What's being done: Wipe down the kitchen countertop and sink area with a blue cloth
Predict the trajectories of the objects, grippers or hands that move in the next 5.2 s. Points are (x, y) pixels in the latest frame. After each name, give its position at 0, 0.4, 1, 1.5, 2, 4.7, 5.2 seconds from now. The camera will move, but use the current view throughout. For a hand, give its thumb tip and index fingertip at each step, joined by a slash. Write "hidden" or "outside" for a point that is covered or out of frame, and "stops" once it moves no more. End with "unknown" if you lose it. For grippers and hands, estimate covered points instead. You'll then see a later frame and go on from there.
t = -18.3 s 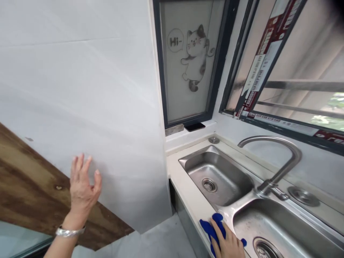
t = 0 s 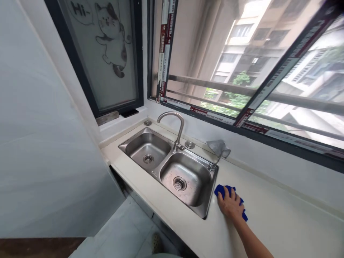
blue cloth: (230, 198) (255, 244) outside outside (247, 199) (227, 164) (219, 192)
right hand: (220, 193)/(224, 188) (243, 236)/(250, 228) outside outside (237, 191)/(244, 188) (219, 162)/(219, 158) (211, 193)/(208, 185)

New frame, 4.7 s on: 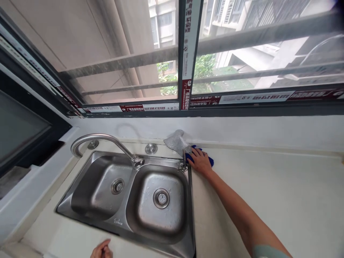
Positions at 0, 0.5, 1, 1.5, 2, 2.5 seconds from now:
blue cloth: (198, 156) (201, 206) (213, 186) (223, 170) (198, 199) (203, 226)
right hand: (188, 158)/(187, 152) (193, 211)/(187, 201) unknown

